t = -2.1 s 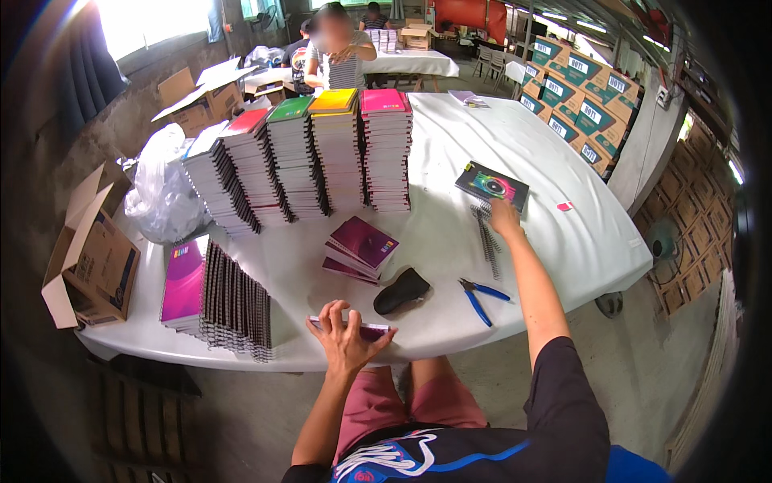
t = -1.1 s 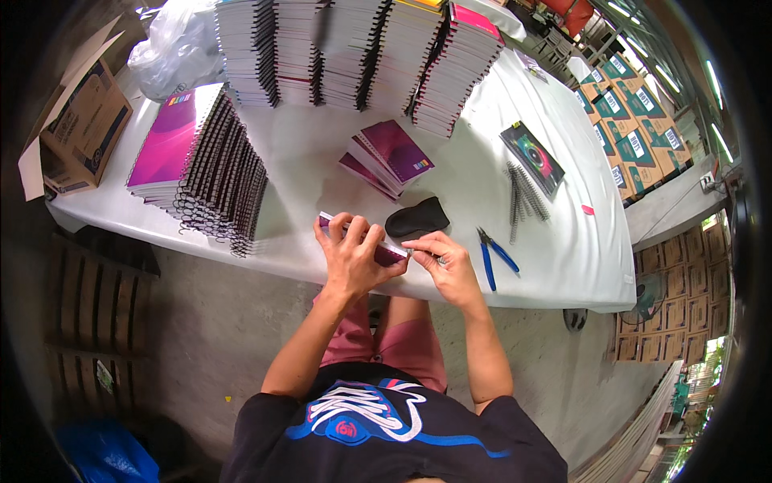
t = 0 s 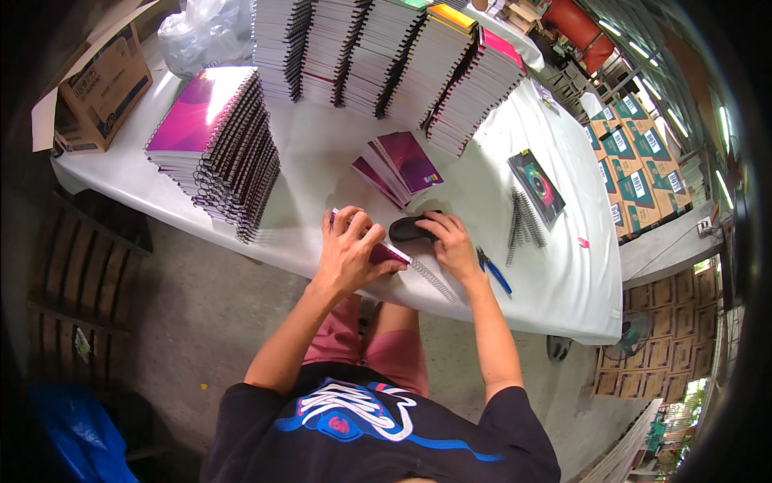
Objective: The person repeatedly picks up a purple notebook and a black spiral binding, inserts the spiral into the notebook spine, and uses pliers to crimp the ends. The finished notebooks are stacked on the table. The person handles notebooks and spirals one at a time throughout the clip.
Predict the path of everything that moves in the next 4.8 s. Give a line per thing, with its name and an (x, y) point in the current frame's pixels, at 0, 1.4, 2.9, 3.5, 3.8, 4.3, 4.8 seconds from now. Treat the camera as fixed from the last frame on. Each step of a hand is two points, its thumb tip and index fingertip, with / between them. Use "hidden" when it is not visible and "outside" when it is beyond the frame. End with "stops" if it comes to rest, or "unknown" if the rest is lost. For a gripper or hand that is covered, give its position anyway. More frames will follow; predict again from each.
purple notebook: (379, 250) (381, 258) (393, 230) (393, 223) (380, 218) (421, 240) (455, 273)
black spiral coil: (431, 278) (422, 282) (403, 225) (404, 221) (386, 217) (446, 223) (484, 254)
blue-handled pliers: (492, 269) (492, 269) (480, 268) (408, 275) (420, 257) (485, 264) (485, 264)
left hand: (401, 269)/(378, 239) (393, 264)/(366, 232) (386, 232)/(359, 200) (384, 238)/(352, 197) (360, 221)/(349, 194) (381, 211)/(380, 185) (400, 239)/(402, 200)
right hand: (435, 239)/(421, 221) (417, 247)/(408, 235) (465, 268)/(478, 251) (396, 280)/(394, 255) (405, 264)/(406, 243) (447, 245)/(452, 223) (484, 277)/(492, 253)

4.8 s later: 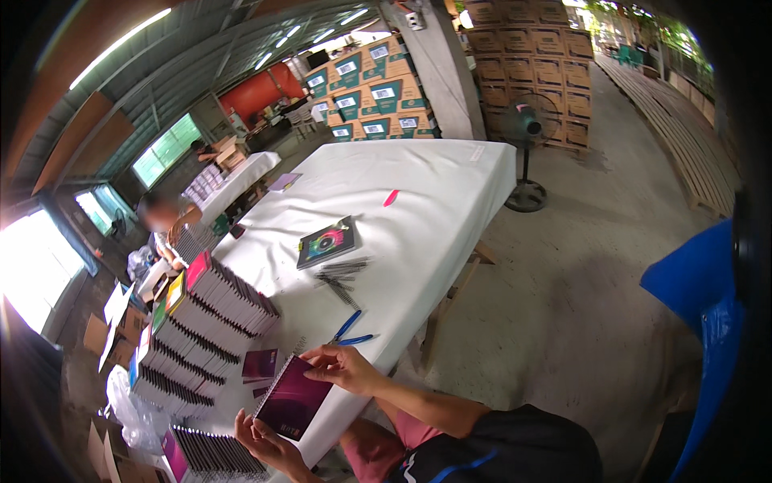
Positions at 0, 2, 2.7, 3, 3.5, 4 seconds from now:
purple notebook: (293, 397) (174, 459) stops
purple notebook: (259, 363) (262, 353) (298, 419) (308, 414) stops
black spiral coil: (276, 382) (166, 468) hidden hidden hidden hidden
black spiral coil: hidden hidden hidden (323, 326) (314, 389) (316, 389)
left hand: (253, 422)/(235, 412) (251, 436)/(229, 435) (314, 410)/(291, 417) (323, 407)/(300, 416) (318, 405)/(296, 411) (323, 405)/(295, 410)
right hand: (306, 377)/(298, 360) (267, 355)/(274, 343) (336, 275)/(329, 269) (310, 332)/(301, 329) (316, 399)/(304, 395) (309, 396)/(297, 393)

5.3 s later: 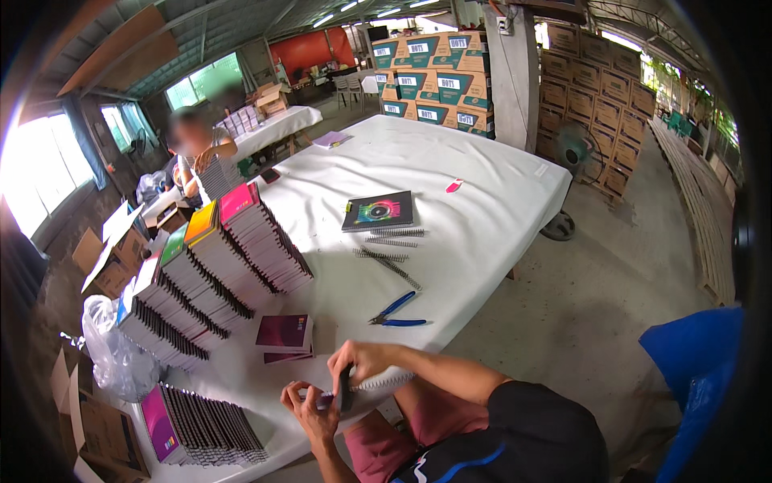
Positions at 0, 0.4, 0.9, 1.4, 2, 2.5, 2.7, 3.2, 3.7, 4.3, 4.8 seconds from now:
purple notebook: (326, 400) (332, 396) (328, 395) (337, 395) (317, 385) (303, 381) (298, 378) (296, 380) (298, 378) (155, 353) (161, 422)
black spiral coil: (381, 383) (371, 385) (351, 387) (349, 391) (312, 377) (302, 371) (298, 369) (297, 371) (282, 367) (148, 362) (150, 432)
black rubber pad: (344, 386) (335, 368) (323, 371) (307, 386) (330, 340) stops
blue-handled pliers: (396, 314) (396, 314) (396, 314) (396, 314) (385, 321) (336, 389) (321, 391) (335, 395) (401, 319) stops
left hand: (344, 395)/(319, 396) (348, 397)/(315, 395) (344, 396)/(293, 387) (353, 400)/(300, 388) (304, 394)/(276, 393) (310, 381)/(259, 385) (310, 380)/(257, 388) (302, 386)/(256, 396) (267, 406)/(235, 398) (170, 469)/(155, 465) (172, 450)/(153, 447)
right hand: (351, 381)/(335, 380) (350, 372)/(329, 372) (334, 373)/(319, 372) (323, 387)/(310, 386) (386, 339)/(372, 302) (350, 396)/(332, 373) (336, 406)/(317, 384) (347, 396)/(333, 387) (336, 364)/(327, 336) (133, 318)/(127, 316) (135, 408)/(112, 402)

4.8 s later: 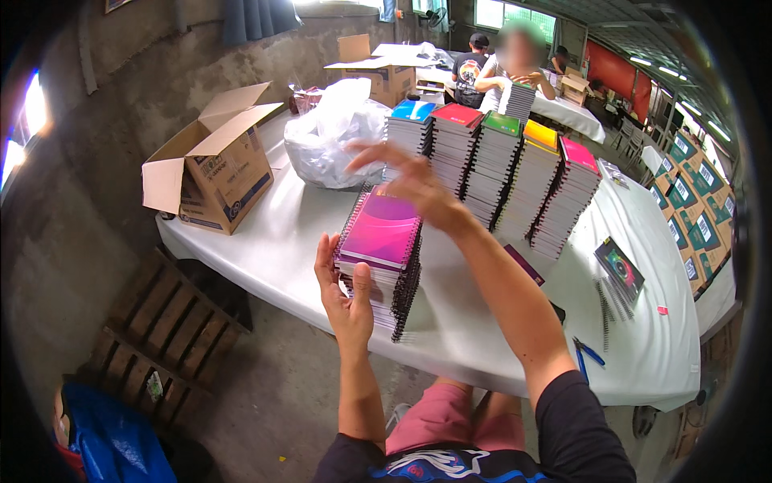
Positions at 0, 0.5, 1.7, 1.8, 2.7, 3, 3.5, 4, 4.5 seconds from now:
purple notebook: (523, 263) (523, 263) (514, 269) (519, 262) (498, 334) (498, 342) (501, 338) (505, 341) (506, 342)
black spiral coil: hidden hidden hidden hidden hidden (589, 302) (534, 342) (533, 342) (534, 348)
left hand: (363, 261)/(325, 234) (332, 270)/(302, 242) (502, 265)/(473, 238) (498, 264)/(469, 235) (511, 340)/(496, 324) (511, 347)/(498, 336) (515, 344)/(504, 330) (519, 348)/(505, 334) (519, 352)/(508, 326)
right hand: (380, 193)/(352, 161) (452, 194)/(453, 173) (523, 274)/(533, 271) (526, 268)/(536, 265) (607, 288)/(609, 274) (585, 312)/(581, 289) (533, 342)/(527, 337) stops

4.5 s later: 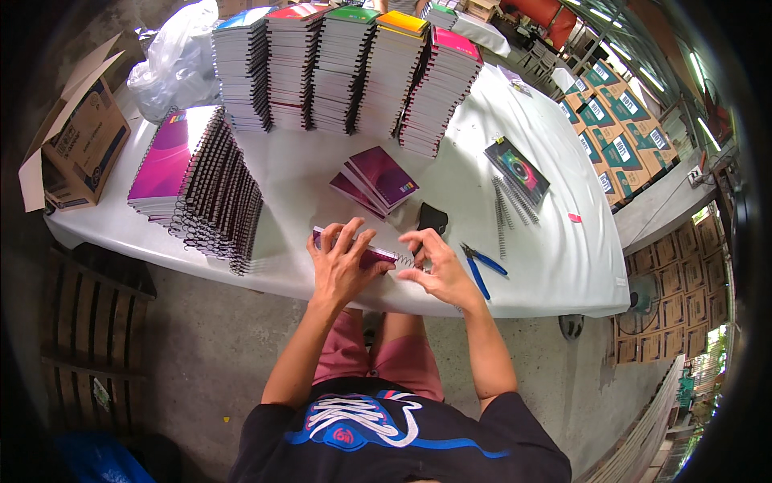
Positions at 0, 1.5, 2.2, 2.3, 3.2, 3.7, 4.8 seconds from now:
purple notebook: (373, 256) (363, 253) (379, 264) (373, 263) (386, 247) (389, 253) (400, 232)
black spiral coil: (408, 261) (424, 287) (412, 278) (390, 268) (392, 232) (405, 246) (409, 228)
black rubber pad: (431, 220) (388, 255) (376, 250) (384, 233) (427, 233) stops
blue-handled pliers: (480, 266) (480, 266) (480, 266) (480, 266) (475, 266) (497, 261) (419, 292)
left hand: (392, 267)/(372, 238) (387, 270)/(357, 241) (388, 274)/(339, 224) (388, 275)/(339, 224) (354, 231)/(350, 225) (359, 230)/(356, 225) (390, 256)/(389, 244)
right hand: (404, 260)/(399, 245) (403, 250)/(390, 242) (389, 249)/(377, 238) (388, 244)/(378, 230) (467, 282)/(482, 256) (487, 263)/(505, 244) (412, 306)/(413, 272)

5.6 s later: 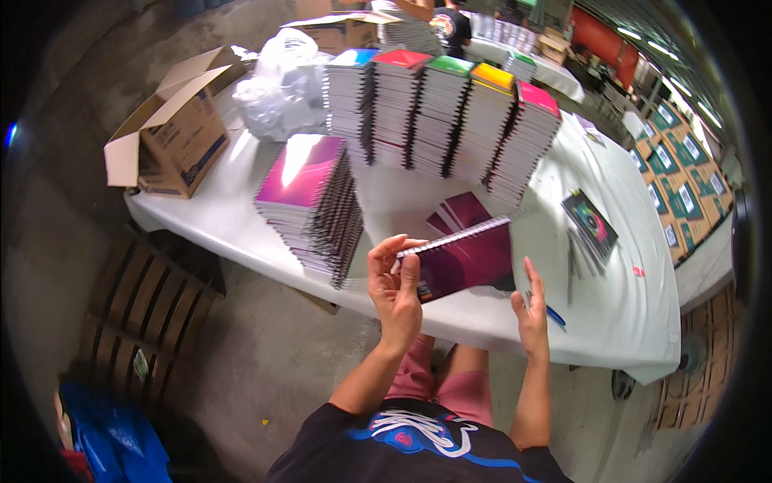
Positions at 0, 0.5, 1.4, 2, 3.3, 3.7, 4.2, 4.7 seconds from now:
purple notebook: (460, 260) (327, 144) (304, 166) stops
purple notebook: (468, 209) (470, 212) (475, 216) (456, 249) (454, 287) stops
black spiral coil: (455, 237) (289, 138) (277, 159) stops
black spiral coil: hidden hidden hidden hidden (501, 289) (494, 295) (492, 310) (500, 318)
black rubber pad: (504, 283) (504, 283) (504, 283) (504, 283) (504, 283) (504, 283) (504, 283) (485, 274)
left hand: (415, 257)/(404, 237) (250, 207)/(225, 187) (201, 250)/(187, 239) (443, 256)/(440, 241) (469, 297)/(450, 282) (468, 298)/(450, 283) (470, 309)/(449, 285) (469, 307)/(447, 283)
right hand: (514, 292)/(529, 264) (356, 100)/(364, 91) (476, 206)/(494, 192) (472, 272)/(483, 260) (489, 292)/(489, 281) (484, 300)/(484, 287) (485, 302)/(480, 293) (497, 288)/(490, 263)

